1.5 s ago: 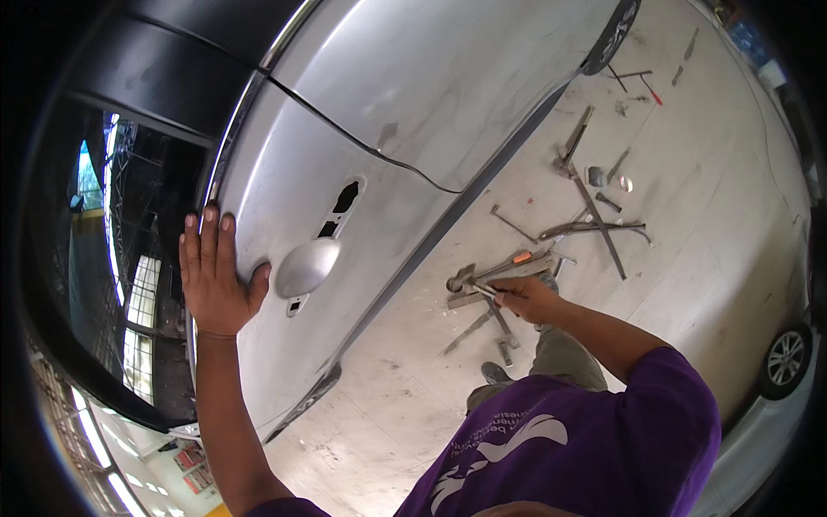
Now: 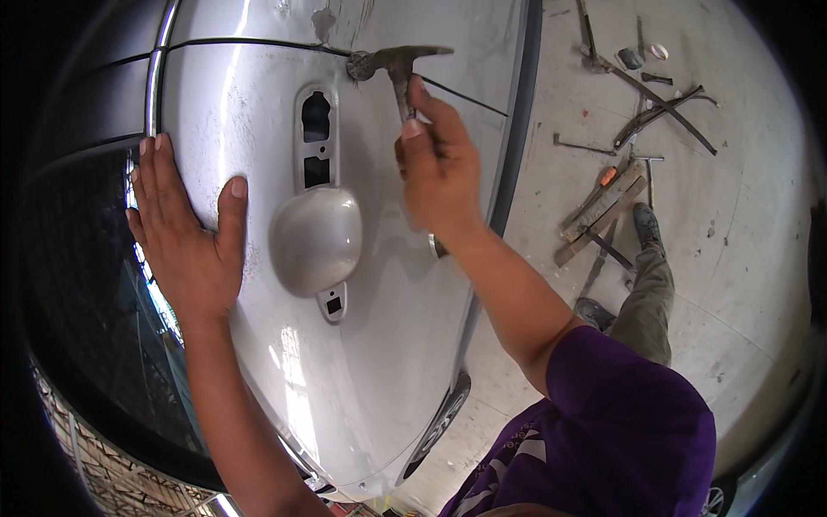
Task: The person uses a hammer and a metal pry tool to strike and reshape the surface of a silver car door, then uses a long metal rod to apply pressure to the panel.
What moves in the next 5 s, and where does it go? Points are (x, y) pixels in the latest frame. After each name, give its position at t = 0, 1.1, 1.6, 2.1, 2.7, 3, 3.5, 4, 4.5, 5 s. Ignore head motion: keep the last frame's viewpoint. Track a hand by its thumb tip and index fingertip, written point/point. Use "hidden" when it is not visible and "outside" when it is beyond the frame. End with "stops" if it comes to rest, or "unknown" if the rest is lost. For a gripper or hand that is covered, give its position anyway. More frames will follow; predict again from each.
metal claw hammer: (411, 123) (448, 118) (449, 122) (436, 106) (448, 86) (413, 83) (418, 76) (413, 78) (385, 76) (342, 80)
right hand: (411, 133)/(408, 99) (446, 121)/(448, 84) (443, 127)/(456, 90) (432, 111)/(433, 66) (414, 106)/(419, 59) (398, 96)/(397, 51) (389, 94)/(386, 44) (397, 98)/(393, 43) (366, 91)/(368, 31) (335, 86)/(326, 36)

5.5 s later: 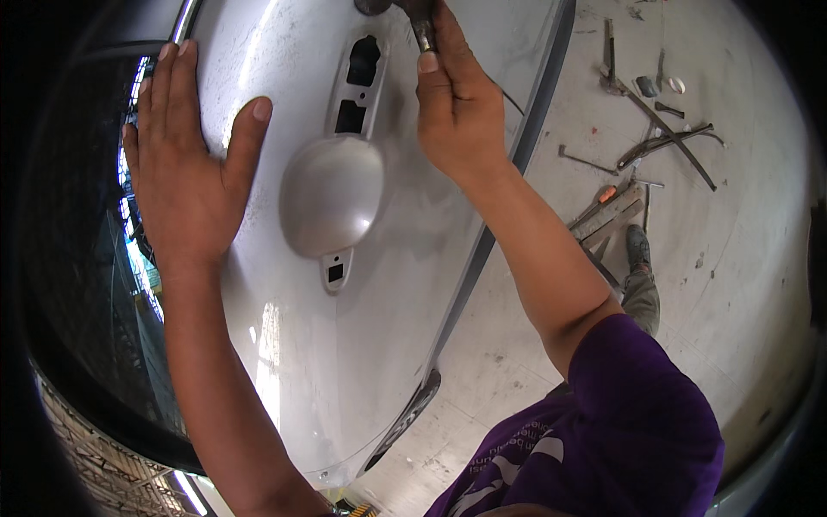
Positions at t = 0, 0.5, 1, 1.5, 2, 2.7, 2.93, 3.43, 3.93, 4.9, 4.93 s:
metal claw hammer: (426, 49) (528, 132) (632, 324) (716, 252) (734, 281) (756, 233) (748, 203) (692, 121) (676, 123) (647, 92) (644, 93)
flat dark metal chisel (pry tool): (669, 110) (669, 110) (669, 110) (669, 110) (669, 110) (669, 110) (669, 110) (669, 110) (669, 110) (613, 90) (608, 92)
right hand: (433, 52)/(442, 3) (526, 128)/(504, 126) (626, 306)/(624, 312) (708, 245)/(708, 253) (735, 298)/(734, 294) (769, 254)/(762, 254) (749, 215)/(748, 215) (689, 131)/(689, 124) (675, 130)/(676, 117) (642, 112)/(643, 109) (639, 115)/(640, 112)

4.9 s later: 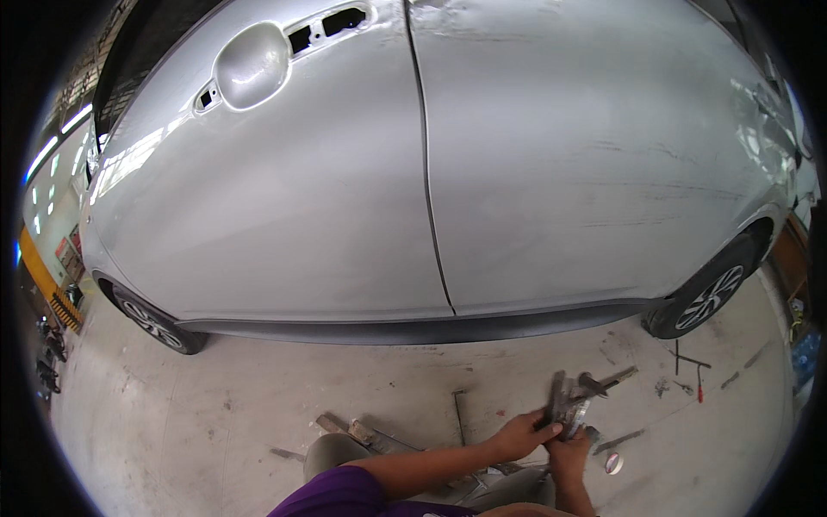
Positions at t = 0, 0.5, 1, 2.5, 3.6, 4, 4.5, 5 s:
metal claw hammer: (575, 421) (558, 425) (547, 460) (538, 413) (401, 56) (415, 44) (509, 435) (568, 236)
flat dark metal chisel (pry tool): (556, 402) (459, 237) (409, 70) (395, 47) (421, 48) (427, 49) (445, 59) (440, 58)
left hand: (551, 425)/(551, 416) (413, 259)/(439, 244) (365, 68)/(405, 78) (382, 36)/(390, 52) (371, 35)/(409, 53) (366, 35)/(398, 64) (382, 42)/(413, 58) (382, 53)/(400, 56)
right hand: (544, 430)/(550, 430) (511, 439)/(525, 445) (506, 470)/(514, 476) (543, 413)/(526, 418) (394, 58)/(408, 15) (387, 50)/(424, 25) (493, 442)/(499, 433) (501, 342)/(575, 256)

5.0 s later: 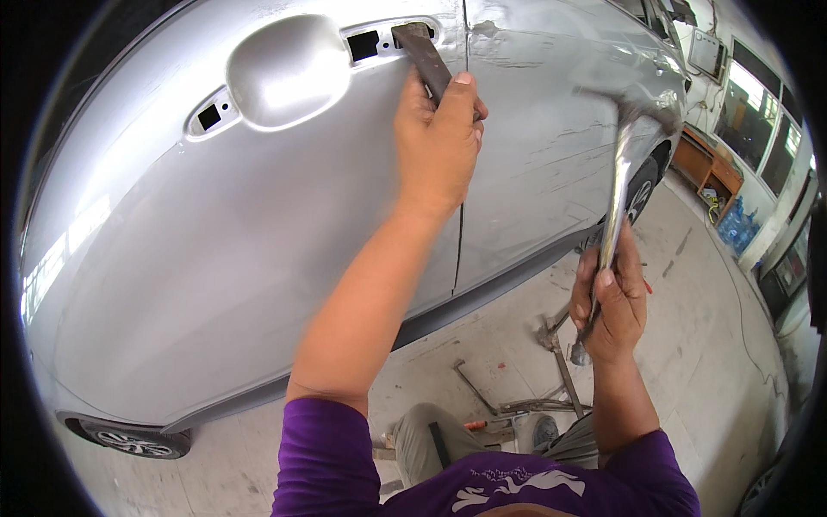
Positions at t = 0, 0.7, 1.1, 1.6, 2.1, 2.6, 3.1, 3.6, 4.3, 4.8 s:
metal claw hammer: (615, 207) (512, 103) (507, 98) (521, 97) (508, 91) (491, 90) (514, 93) (482, 95) (543, 118) (526, 128)
flat dark metal chisel (pry tool): (433, 70) (432, 71) (429, 71) (429, 70) (429, 71) (430, 70) (420, 68) (418, 68) (436, 109) (412, 371)
left hand: (469, 78)/(465, 79) (459, 82)/(458, 89) (455, 81)/(459, 85) (453, 84)/(459, 87) (452, 86)/(457, 85) (452, 83)/(458, 82) (449, 79)/(446, 86) (446, 80)/(443, 87) (464, 125)/(460, 118) (428, 386)/(419, 385)
right hand: (608, 271)/(612, 216) (522, 142)/(521, 99) (508, 146)/(508, 102) (515, 147)/(515, 107) (507, 148)/(503, 110) (502, 145)/(495, 105) (520, 144)/(521, 104) (501, 146)/(500, 111) (541, 185)/(554, 140) (535, 176)/(537, 135)

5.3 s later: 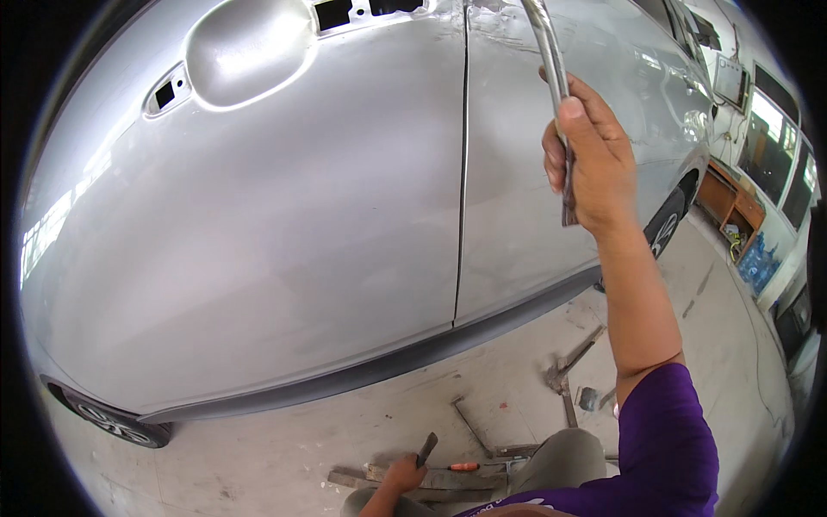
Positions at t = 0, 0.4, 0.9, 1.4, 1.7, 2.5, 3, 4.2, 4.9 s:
metal claw hammer: (560, 90) (586, 94) (495, 11) (516, 19) (497, 11) (499, 31) outside (452, 13) (444, 29)
right hand: (561, 99)/(545, 79) (589, 84)/(549, 77) (496, 14)/(482, 15) (513, 22)/(509, 22) (496, 21)/(498, 23) (492, 21)/(494, 44) (479, 5)/(479, 27) (448, 20)/(464, 43) (439, 37)/(457, 59)

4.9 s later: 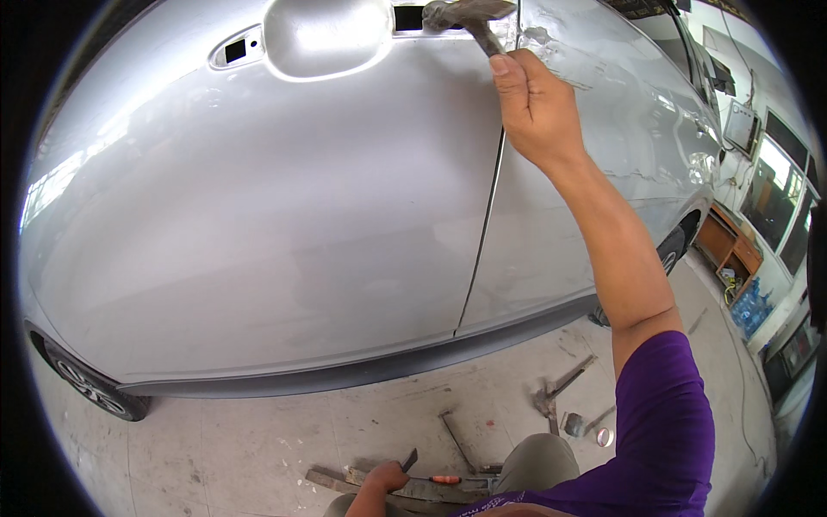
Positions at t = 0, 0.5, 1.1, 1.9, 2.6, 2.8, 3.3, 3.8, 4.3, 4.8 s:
metal claw hammer: (498, 54) (492, 45) (494, 56) (535, 40) (507, 54) (508, 59) (571, 110) (532, 98) (530, 92) (524, 75)
right hand: (495, 60)/(502, 82) (491, 54)/(501, 82) (495, 55)/(502, 87) (525, 38)/(522, 78) (515, 61)/(515, 98) (513, 60)/(512, 99) (586, 74)/(548, 72) (527, 98)/(540, 57) (520, 90)/(526, 53) (516, 80)/(515, 47)

